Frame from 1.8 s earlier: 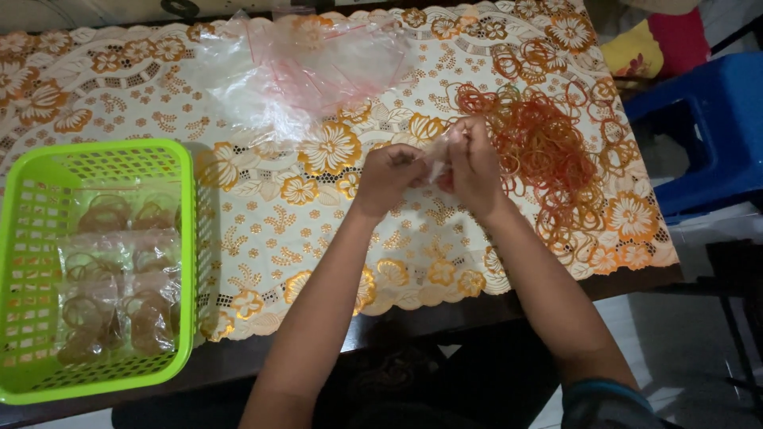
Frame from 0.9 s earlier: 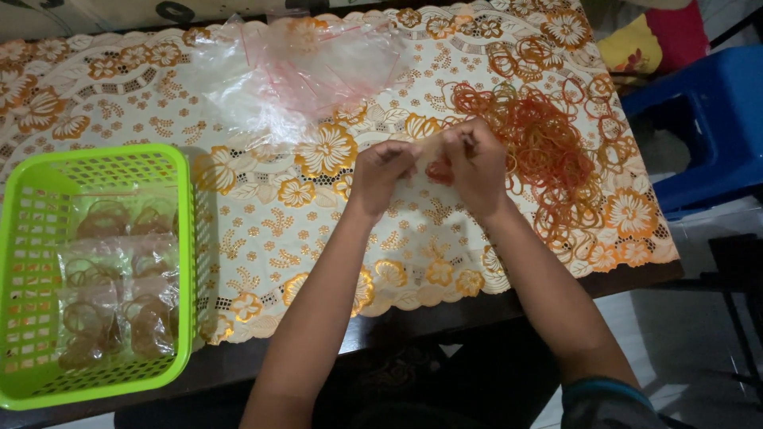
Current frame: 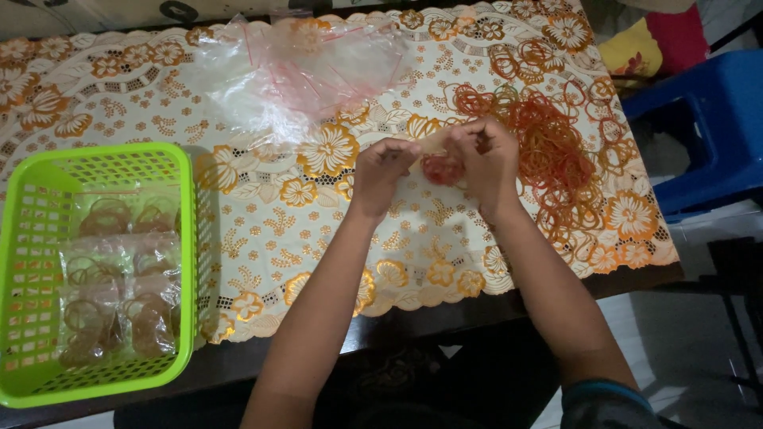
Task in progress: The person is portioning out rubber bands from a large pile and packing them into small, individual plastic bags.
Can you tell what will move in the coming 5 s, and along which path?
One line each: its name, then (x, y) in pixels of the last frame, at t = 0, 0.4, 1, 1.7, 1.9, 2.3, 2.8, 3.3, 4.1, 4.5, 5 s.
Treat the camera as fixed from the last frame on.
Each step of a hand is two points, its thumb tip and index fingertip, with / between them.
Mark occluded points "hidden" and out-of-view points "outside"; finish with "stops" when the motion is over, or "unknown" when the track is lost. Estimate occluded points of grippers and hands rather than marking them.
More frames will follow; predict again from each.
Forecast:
small plastic bag full of red rubber bands: (440, 161) (438, 166) (432, 178) (447, 160) (444, 156) (441, 157) (438, 159) (435, 155) (433, 153) (423, 156) (434, 147)
left hand: (420, 148)/(416, 149) (420, 145)/(414, 151) (427, 153)/(427, 148) (422, 157)/(424, 152) (422, 156)/(424, 154) (440, 161)/(431, 167) (430, 160)/(428, 173) (430, 161)/(427, 177) (414, 142)/(419, 151) (399, 137)/(408, 142) (428, 163)/(417, 138)
right hand: (453, 129)/(456, 131) (456, 131)/(457, 136) (431, 150)/(434, 149) (459, 131)/(458, 133) (465, 125)/(460, 128) (458, 126)/(451, 131) (452, 127)/(447, 134) (441, 133)/(442, 139) (449, 130)/(449, 128) (439, 134)/(440, 133) (463, 129)/(462, 126)

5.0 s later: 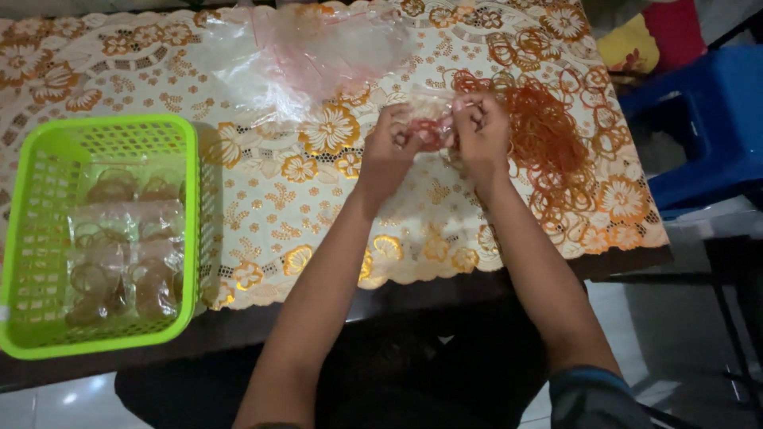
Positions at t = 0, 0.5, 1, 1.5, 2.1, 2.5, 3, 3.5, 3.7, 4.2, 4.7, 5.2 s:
small plastic bag full of red rubber bands: (430, 125) (378, 123) (142, 194) (93, 178) (99, 194) stops
small clear zip bag: hidden hidden hidden hidden hidden hidden hidden hidden (279, 119) (318, 128) (360, 145) (363, 124)
left hand: (424, 136)/(414, 112) (354, 141)/(359, 140) (65, 251)/(49, 217) (62, 226)/(33, 204) (106, 251)/(88, 225) (97, 246)/(76, 217) (283, 188)/(259, 138) (287, 119)/(268, 111) (276, 121)/(279, 124) (298, 130)/(303, 126) (341, 135)/(346, 134) (350, 131)/(340, 114)
right hand: (458, 104)/(457, 101) (405, 109)/(407, 111) (162, 169)/(159, 168) (73, 161)/(78, 161) (105, 243)/(85, 219) (108, 243)/(65, 208) (273, 136)/(252, 96) (306, 149)/(306, 129) (311, 149)/(313, 138) (337, 130)/(332, 109) (380, 141)/(375, 143) (387, 139)/(385, 137)

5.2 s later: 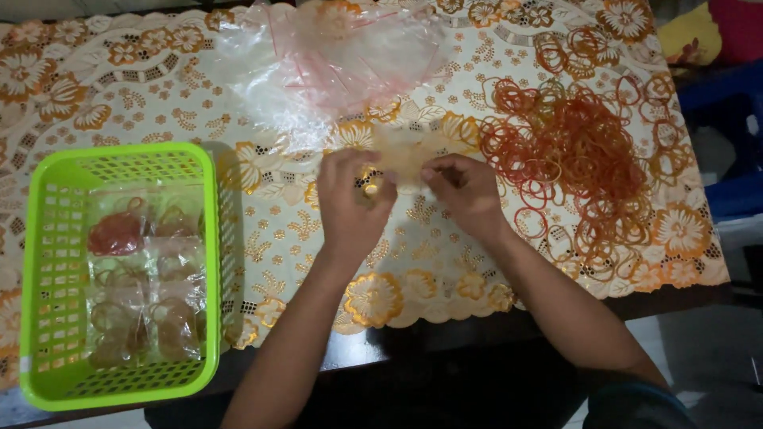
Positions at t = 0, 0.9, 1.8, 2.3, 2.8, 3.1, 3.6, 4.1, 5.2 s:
small clear zip bag: (403, 160) (423, 160) (419, 156) (416, 159) (408, 163) (409, 165) (407, 167) (408, 167) (414, 178)
left hand: (389, 172)/(379, 156) (398, 182)/(405, 172) (407, 191)/(401, 161) (402, 188)/(392, 155) (402, 187)/(395, 186) (396, 188)/(392, 189) (391, 184)/(377, 191) (397, 187)/(389, 197) (419, 190)/(423, 159)
right hand: (427, 172)/(424, 169) (409, 191)/(412, 186) (411, 192)/(408, 178) (415, 189)/(410, 181) (419, 183)/(421, 175) (423, 179)/(423, 172) (422, 175)/(438, 171) (419, 185)/(425, 184) (426, 179)/(426, 195)

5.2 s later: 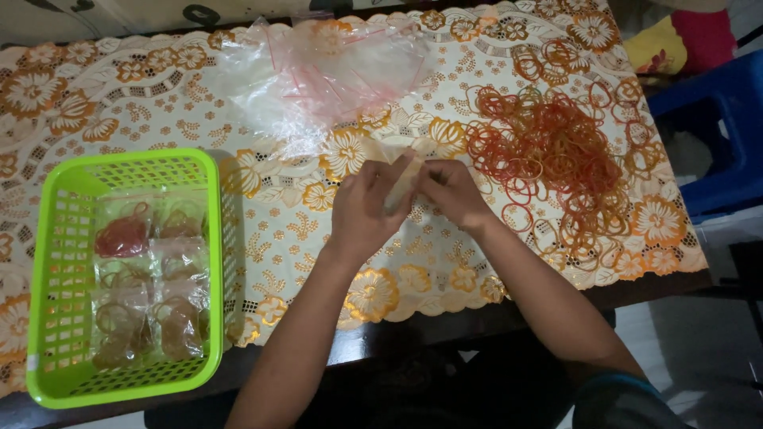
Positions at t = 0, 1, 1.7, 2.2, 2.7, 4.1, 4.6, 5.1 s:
small clear zip bag: (405, 176) (403, 179) (402, 181) (418, 187) (466, 175) (444, 175) (446, 175) (443, 183)
pinch of red rubber bands: hidden hidden hidden hidden hidden (495, 145) (477, 156) (482, 157)
left hand: (410, 187)/(412, 156) (408, 189)/(409, 154) (415, 196)/(414, 161) (438, 207)/(410, 164) (450, 147)/(472, 148) (430, 150)/(461, 143) (429, 153)/(466, 145) (430, 160)/(471, 155)
right hand: (417, 179)/(417, 194) (416, 188)/(415, 196) (416, 197)/(416, 203) (480, 156)/(484, 153) (528, 169)/(522, 157) (500, 157)/(495, 146) (482, 166)/(478, 151) (483, 148)/(482, 134)

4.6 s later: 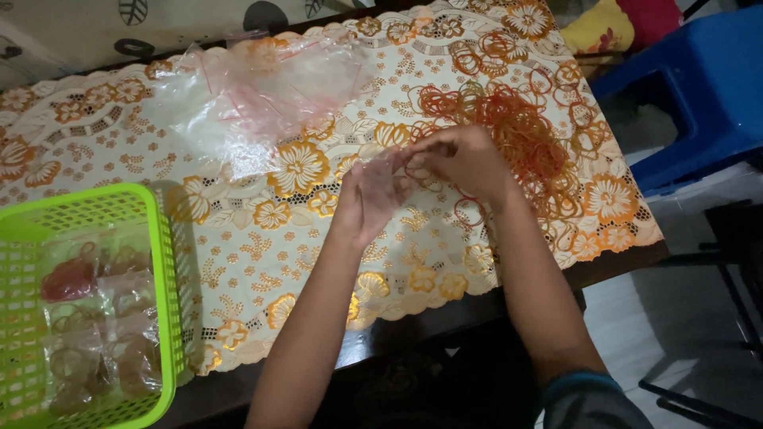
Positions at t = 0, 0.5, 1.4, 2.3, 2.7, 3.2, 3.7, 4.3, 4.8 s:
small clear zip bag: (380, 181) (382, 188) (378, 190) (392, 198) (393, 205) (404, 210) stops
pinch of red rubber bands: (408, 158) (414, 159) (410, 182) (424, 159) (410, 175) (418, 193) (420, 197) (407, 209) (409, 213)
left hand: (358, 162)/(398, 149) (363, 168)/(408, 158) (353, 169)/(400, 157) (383, 172)/(427, 169) (409, 181)/(424, 184) (420, 189)/(427, 205) (426, 192)/(428, 208) (414, 196)/(422, 207) (411, 190)/(424, 202)
right hand: (414, 168)/(408, 154) (413, 150)/(411, 136) (419, 186)/(414, 182) (427, 156)/(429, 162) (416, 181)/(403, 179) (423, 192)/(431, 211) (434, 185)/(444, 206) (405, 210)/(421, 230) (413, 215)/(418, 218)

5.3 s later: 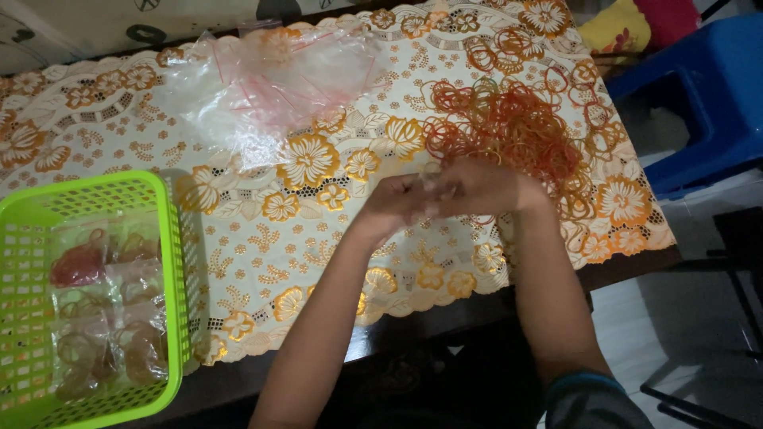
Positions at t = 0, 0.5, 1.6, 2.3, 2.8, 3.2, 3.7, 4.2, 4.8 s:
small clear zip bag: (415, 204) (413, 204) (410, 192) (411, 191) (409, 189) (408, 187) stops
pinch of red rubber bands: (418, 207) (412, 211) (404, 208) (405, 208) (403, 207) stops
left hand: (429, 181)/(439, 191) (428, 175)/(442, 187) (399, 158)/(431, 170) (399, 159)/(432, 167) (396, 157)/(432, 166) (394, 153)/(432, 159) (396, 152)/(432, 158) (390, 150)/(431, 154) (388, 148)/(428, 153)
right hand: (429, 215)/(428, 211) (428, 217)/(439, 208) (489, 135)/(489, 127) (493, 126)/(485, 121) (496, 112)/(492, 104) (490, 121)/(489, 111) (503, 98)/(505, 88) (477, 139)/(464, 131) (446, 145)/(438, 138)

